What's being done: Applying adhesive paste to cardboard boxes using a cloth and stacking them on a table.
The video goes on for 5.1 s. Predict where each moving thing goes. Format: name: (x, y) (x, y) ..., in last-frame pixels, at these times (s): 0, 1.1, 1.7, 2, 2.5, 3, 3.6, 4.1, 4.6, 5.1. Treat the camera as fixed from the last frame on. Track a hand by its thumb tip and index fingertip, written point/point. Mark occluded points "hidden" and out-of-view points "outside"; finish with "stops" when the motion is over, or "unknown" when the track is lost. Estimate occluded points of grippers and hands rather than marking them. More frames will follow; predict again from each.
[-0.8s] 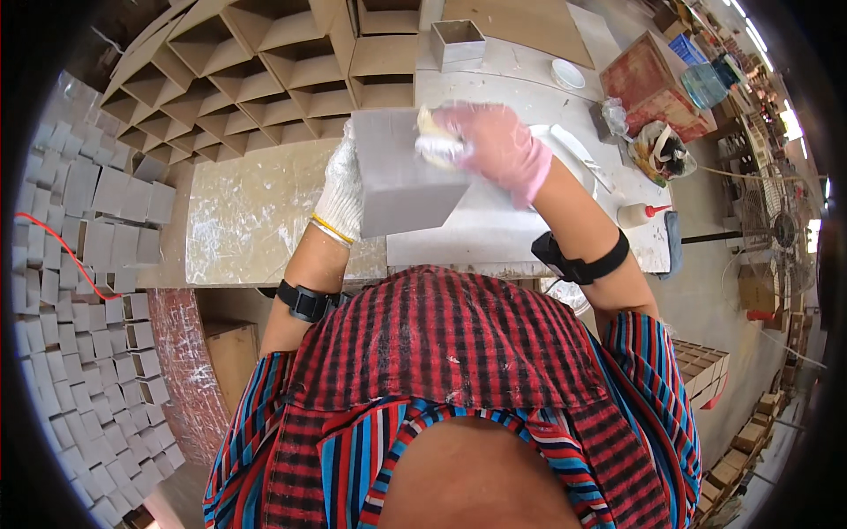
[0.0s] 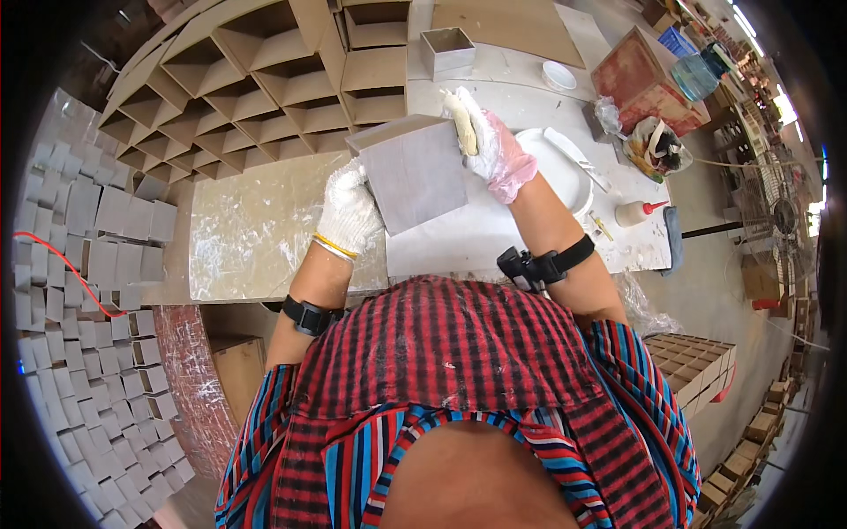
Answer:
white-coated cardboard box: (410, 172) (388, 142) (395, 147) (396, 152) (389, 152) (406, 160) (409, 153) (416, 174) (429, 183) (424, 182)
paste-soaked cloth wad: (462, 124) (432, 128) (437, 140) (435, 131) (441, 153) (395, 132) (364, 169) (370, 152) (382, 126) (422, 119)
left hand: (363, 158)/(387, 146) (355, 129)/(377, 114) (358, 130)/(385, 121) (359, 132)/(391, 125) (347, 131)/(380, 122) (376, 129)/(400, 122) (373, 134)/(396, 132) (385, 143)/(410, 142) (390, 153)/(415, 150) (381, 156)/(407, 155)
right hand: (452, 118)/(444, 111) (407, 140)/(430, 127) (432, 132)/(445, 113) (430, 126)/(441, 113) (433, 140)/(446, 130) (400, 130)/(415, 110) (367, 166)/(373, 139) (380, 140)/(381, 110) (393, 131)/(394, 105) (427, 139)/(432, 110)

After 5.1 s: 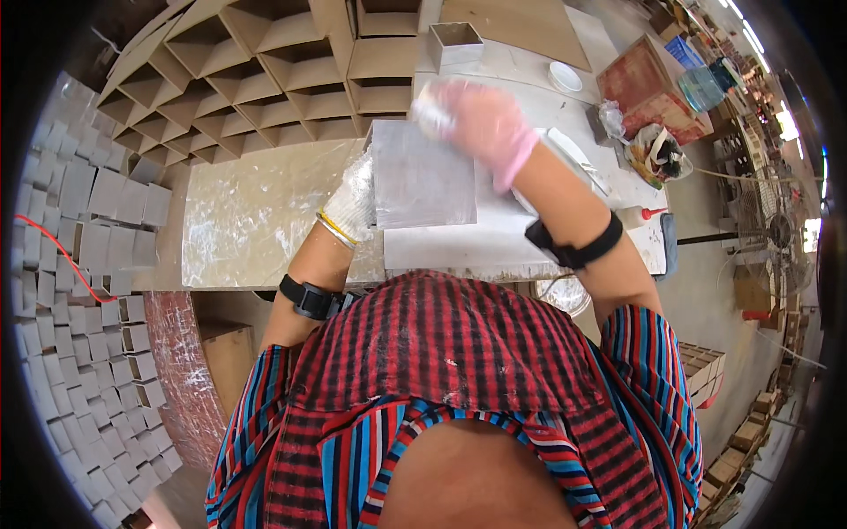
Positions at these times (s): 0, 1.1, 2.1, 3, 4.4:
white-coated cardboard box: (423, 173) (416, 166) (388, 163) (390, 154) (305, 249)
paste-soaked cloth wad: (426, 110) (374, 237) (423, 203) (498, 195) (286, 124)
left hand: (382, 145)/(408, 145) (375, 126)/(404, 130) (347, 132)/(378, 129) (378, 179)/(377, 147) (309, 303)/(308, 249)
right hand: (430, 129)/(436, 101) (380, 218)/(370, 189) (420, 204)/(411, 170) (516, 166)/(480, 175) (291, 142)/(275, 116)

